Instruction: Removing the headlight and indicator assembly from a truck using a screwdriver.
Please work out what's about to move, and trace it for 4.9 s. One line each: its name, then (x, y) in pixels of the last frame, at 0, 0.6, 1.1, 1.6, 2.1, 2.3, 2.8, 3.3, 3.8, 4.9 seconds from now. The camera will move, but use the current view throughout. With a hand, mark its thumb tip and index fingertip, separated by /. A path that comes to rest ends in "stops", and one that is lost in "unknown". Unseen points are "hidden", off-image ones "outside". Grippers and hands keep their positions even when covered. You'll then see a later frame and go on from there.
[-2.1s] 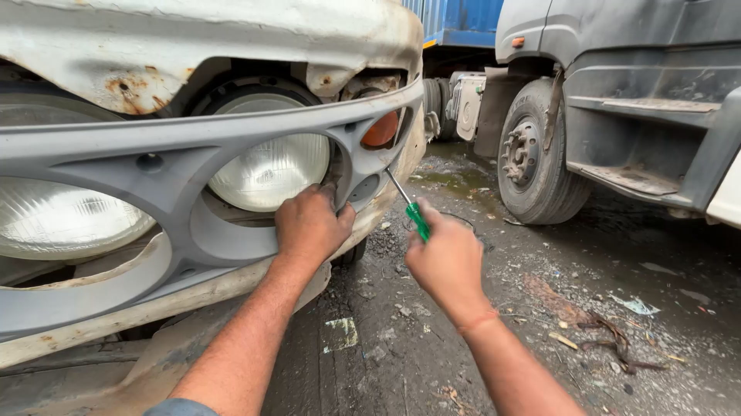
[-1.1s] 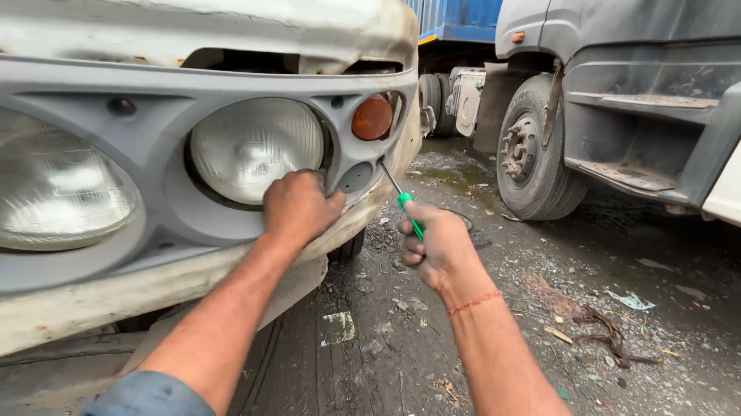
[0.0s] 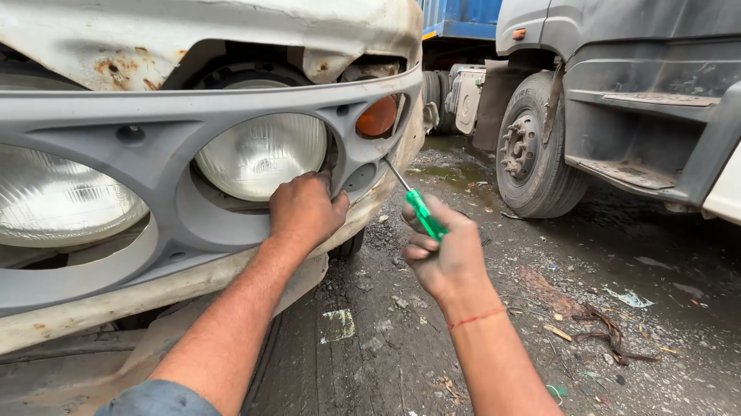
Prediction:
green-handled screwdriver: (413, 198) (409, 200) (411, 202) (415, 206) (427, 203) (422, 204) (423, 207) (424, 202) (432, 203) (422, 194)
left hand: (344, 197)/(326, 192) (348, 197)/(329, 187) (348, 199)/(329, 185) (353, 203)/(334, 190) (354, 202)/(337, 184) (356, 199)/(338, 186) (355, 199)/(337, 185) (356, 201)/(336, 184) (357, 202)/(340, 185) (358, 199)/(337, 193)
right hand: (433, 198)/(417, 200) (418, 202)/(416, 187) (411, 219)/(414, 202) (413, 226)/(425, 203) (436, 213)/(427, 209) (420, 224)/(418, 212) (432, 214)/(419, 217) (445, 205)/(428, 207) (458, 203)/(443, 202) (415, 214)/(420, 196)

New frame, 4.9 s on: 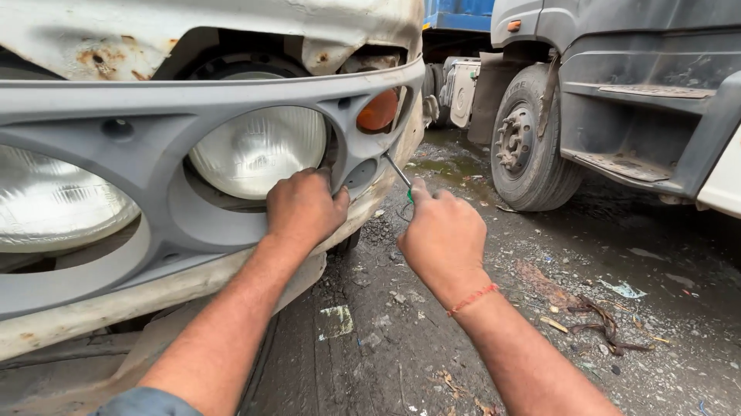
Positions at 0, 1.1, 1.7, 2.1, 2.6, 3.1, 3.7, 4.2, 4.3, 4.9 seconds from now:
gray plastic headlight bezel: (160, 179) (168, 189) (164, 185) (165, 188) (165, 189) (159, 201) (404, 363) (323, 413) (292, 408) outside
green-handled screwdriver: (410, 191) (415, 204) (423, 198) (428, 191) (418, 193) (413, 187) (443, 395) (482, 382) (464, 355) (414, 410)
left hand: (346, 196)/(326, 190) (348, 200)/(329, 190) (346, 195)/(328, 181) (344, 198)/(327, 184) (345, 199)/(325, 184) (344, 201)/(329, 200) (360, 374)/(356, 339) outside/(340, 392) outside outside
right hand: (404, 211)/(408, 192) (413, 215)/(406, 210) (419, 229)/(420, 209) (466, 198)/(464, 195) (423, 206)/(441, 203) (421, 211)/(426, 200) (437, 406)/(444, 382) (472, 390)/(461, 377) (457, 355)/(443, 347) (401, 383)/(386, 372)

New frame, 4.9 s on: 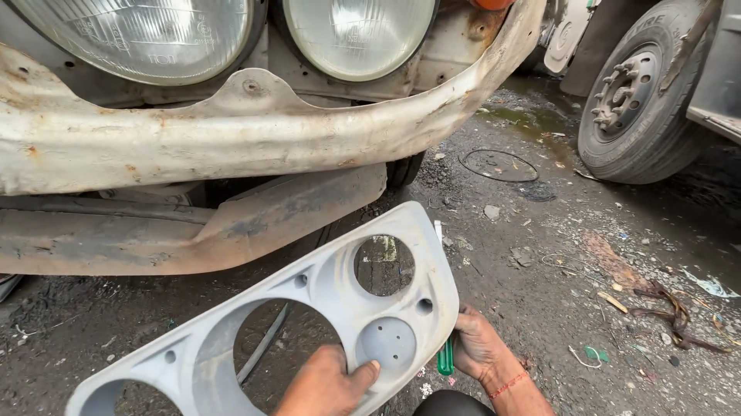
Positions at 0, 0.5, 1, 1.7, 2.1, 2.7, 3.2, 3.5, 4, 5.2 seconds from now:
gray plastic headlight bezel: (289, 329) (306, 324) (299, 321) (291, 337) (299, 336) (311, 317) (347, 261) (350, 335) (341, 298) (250, 391)
green-handled screwdriver: (446, 341) (462, 309) (435, 308) (426, 299) (425, 289) (433, 298) (444, 321) (322, 380) (411, 326) (432, 377)
left hand: (375, 369)/(359, 372) (396, 365)/(384, 368) (367, 358)/(365, 360) (351, 342)/(331, 363) (353, 339)/(337, 364) (361, 337)/(348, 366) (357, 327)/(366, 323) (346, 361)/(366, 358) (349, 392)/(360, 386) outside
right hand: (438, 314)/(424, 300) (454, 305)/(440, 296) (425, 297)/(415, 289) (415, 285)/(405, 295) (409, 279)/(404, 289) (424, 279)/(409, 280) (389, 321)/(406, 293) (329, 395)/(338, 361) (374, 331)/(393, 310) (420, 357)/(424, 377)

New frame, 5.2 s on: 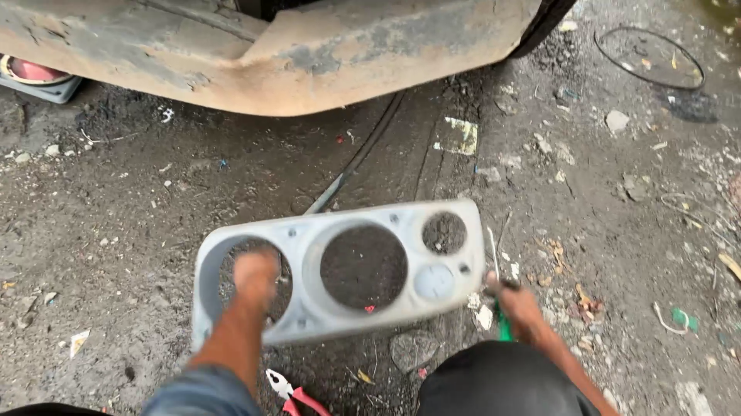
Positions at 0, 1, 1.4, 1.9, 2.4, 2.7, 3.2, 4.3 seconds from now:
gray plastic headlight bezel: (336, 272) (333, 253) stops
green-handled screwdriver: (501, 300) (511, 244) (519, 193) (537, 105) (514, 74) (542, 17) hidden hidden
left hand: (267, 267)/(277, 273) (365, 283)/(373, 287) (489, 118)/(494, 128) outside outside outside unknown

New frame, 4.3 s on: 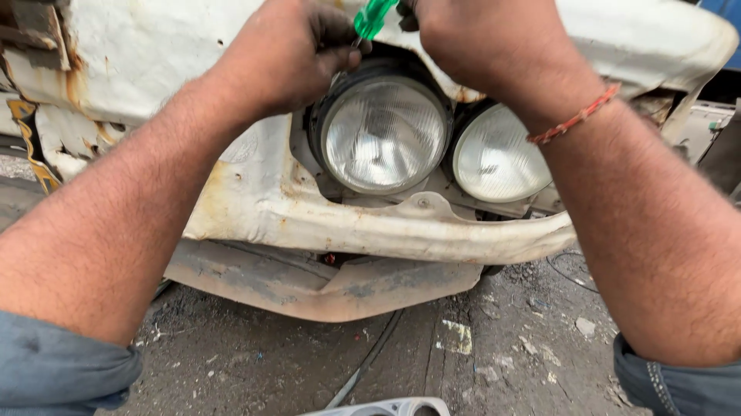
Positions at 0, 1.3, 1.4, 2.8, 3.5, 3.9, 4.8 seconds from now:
green-handled screwdriver: (370, 23) outside outside (617, 70) (450, 207) (443, 220) (422, 237)
left hand: (357, 57)/(359, 50) (362, 22)/outside (362, 21)/outside (373, 217)/(367, 218) (263, 194)/(283, 196) (266, 206)/(280, 203) (298, 241)/(321, 233)

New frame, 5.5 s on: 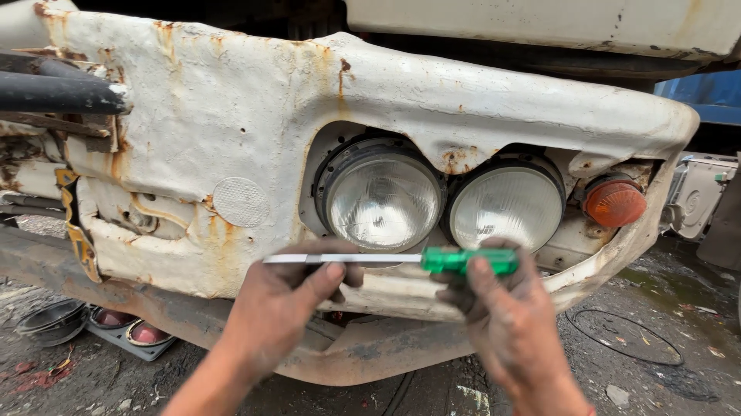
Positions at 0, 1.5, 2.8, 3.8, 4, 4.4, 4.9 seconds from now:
green-handled screwdriver: (417, 259) (381, 116) (396, 101) (385, 98) (382, 94) (371, 100) (449, 155)
left hand: (333, 260)/(345, 247) (372, 147)/(367, 119) (387, 123)/(381, 107) (379, 114)/(374, 102) (376, 112)/(371, 101) (375, 106)/(370, 92) (443, 171)/(427, 146)
right hand: (482, 259)/(476, 252) (377, 109)/(405, 71) (394, 99)/(411, 59) outside outside outside/(356, 8) (468, 171)/(472, 147)

